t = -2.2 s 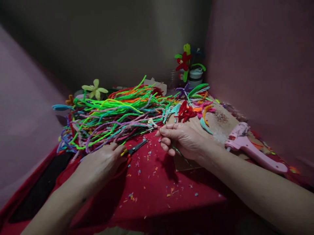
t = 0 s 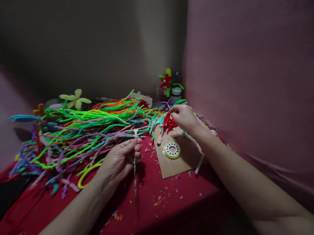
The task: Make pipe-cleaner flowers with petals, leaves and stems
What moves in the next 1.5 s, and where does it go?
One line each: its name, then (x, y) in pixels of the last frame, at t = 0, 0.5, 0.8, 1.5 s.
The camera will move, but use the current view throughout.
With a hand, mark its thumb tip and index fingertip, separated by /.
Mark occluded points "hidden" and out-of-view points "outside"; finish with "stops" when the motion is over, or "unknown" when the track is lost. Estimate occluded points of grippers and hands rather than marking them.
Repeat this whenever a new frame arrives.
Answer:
red pipe-cleaner petal: (169, 121) (166, 122) (166, 122) (150, 133)
left hand: (139, 143)/(141, 141) (140, 145)/(141, 143) (138, 143)/(140, 144) (142, 146)/(145, 149)
right hand: (173, 114)/(168, 114) (169, 123)/(167, 123) (169, 121)/(169, 115) (143, 143)/(153, 144)

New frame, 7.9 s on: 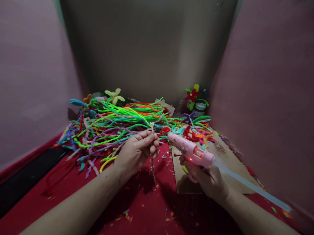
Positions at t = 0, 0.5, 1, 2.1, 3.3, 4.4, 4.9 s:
green wire stem with cream stamens: (153, 154) (153, 155) (151, 153) (160, 168) (158, 163) (161, 165) (163, 167)
pink hot glue gun: hidden hidden (216, 154) (237, 174) stops
red pipe-cleaner petal: (165, 132) (164, 133) (163, 128) (176, 137) (178, 140) (177, 138) (177, 137)
left hand: (156, 136)/(157, 138) (158, 137)/(158, 141) (153, 134)/(153, 137) (163, 145)/(162, 148) (167, 149)/(164, 153) (171, 151)/(168, 155) (172, 152)/(177, 157)

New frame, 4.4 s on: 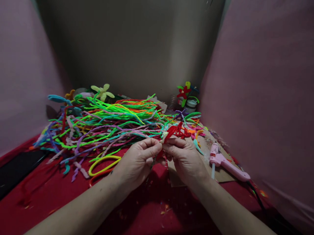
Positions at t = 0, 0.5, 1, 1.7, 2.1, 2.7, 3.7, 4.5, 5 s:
green wire stem with cream stamens: (155, 160) (157, 162) (157, 161) (161, 158) (149, 152) (146, 153) (147, 152) (154, 156) (154, 157)
red pipe-cleaner petal: (170, 133) (170, 132) (170, 132) (168, 133) (159, 121) (157, 124) (153, 122) (159, 128) (159, 128)
red pipe-cleaner petal: hidden hidden hidden hidden hidden (178, 131) (181, 116) (170, 134) (167, 138)
left hand: (165, 145)/(162, 149) (166, 147)/(171, 152) (167, 148)/(165, 150) (168, 149)/(165, 152) (159, 140)/(156, 142) (156, 138)/(152, 142) (154, 136)/(154, 139) (163, 145)/(161, 145) (161, 143)/(161, 145)
right hand: (162, 147)/(165, 150) (164, 148)/(164, 148) (163, 149)/(163, 147) (173, 133)/(171, 136) (185, 119)/(182, 118) (180, 132)/(179, 131) (179, 120)/(177, 119) (162, 142)/(162, 138) (172, 132)/(169, 136)

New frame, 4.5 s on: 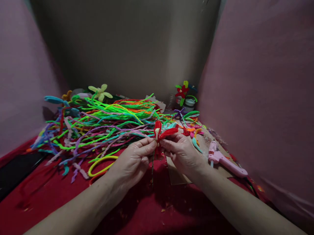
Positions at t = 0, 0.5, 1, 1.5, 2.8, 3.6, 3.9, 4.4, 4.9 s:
red pipe-cleaner petal: (158, 127) (158, 127) (160, 127) (162, 129) (162, 129) (163, 131) (162, 130) (154, 124) (148, 123)
red pipe-cleaner petal: (169, 133) (165, 137) (169, 138) (172, 139) (174, 134) (173, 135) (173, 134) (164, 130) (158, 126)
left hand: (162, 144)/(160, 144) (160, 142)/(160, 144) (160, 143)/(161, 146) (162, 145)/(163, 147) (164, 146)/(162, 151) (163, 146)/(162, 150) (164, 147)/(165, 149) (157, 140)/(155, 141) (153, 138)/(153, 137)
right hand: (160, 141)/(161, 137) (171, 131)/(168, 135) (173, 145)/(168, 136) (175, 143)/(171, 137) (171, 134)/(169, 137) (169, 136)/(169, 138) (169, 135)/(171, 138) (188, 115)/(177, 120) (187, 134)/(182, 133)

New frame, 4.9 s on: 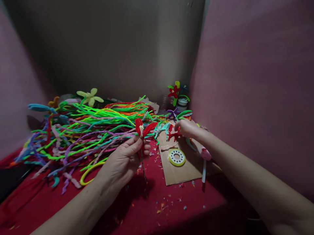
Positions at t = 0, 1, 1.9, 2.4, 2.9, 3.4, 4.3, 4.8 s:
red pipe-cleaner petal: (139, 126) (137, 125) (138, 125) (151, 128) (152, 128) (149, 129) (149, 124) (146, 123)
red pipe-cleaner petal: (150, 129) (148, 127) (151, 127) (144, 131) (143, 132) (142, 133) (139, 127) (136, 125)
red pipe-cleaner petal: (178, 131) (159, 132) (163, 138) (160, 135) (159, 135) (159, 134) (155, 132) (151, 128)
left hand: (145, 141)/(145, 140) (144, 140)/(145, 136) (145, 140)/(145, 141) (149, 147)/(148, 149) (151, 148)/(146, 152) (150, 149)/(149, 150) (147, 144)/(142, 148) (145, 141)/(141, 141)
right hand: (181, 133)/(176, 133) (164, 138)/(165, 134) (160, 148)/(161, 152) (150, 147)/(151, 148) (152, 145)/(152, 146) (149, 148)/(149, 147) (150, 145)/(147, 142) (176, 135)/(174, 134)

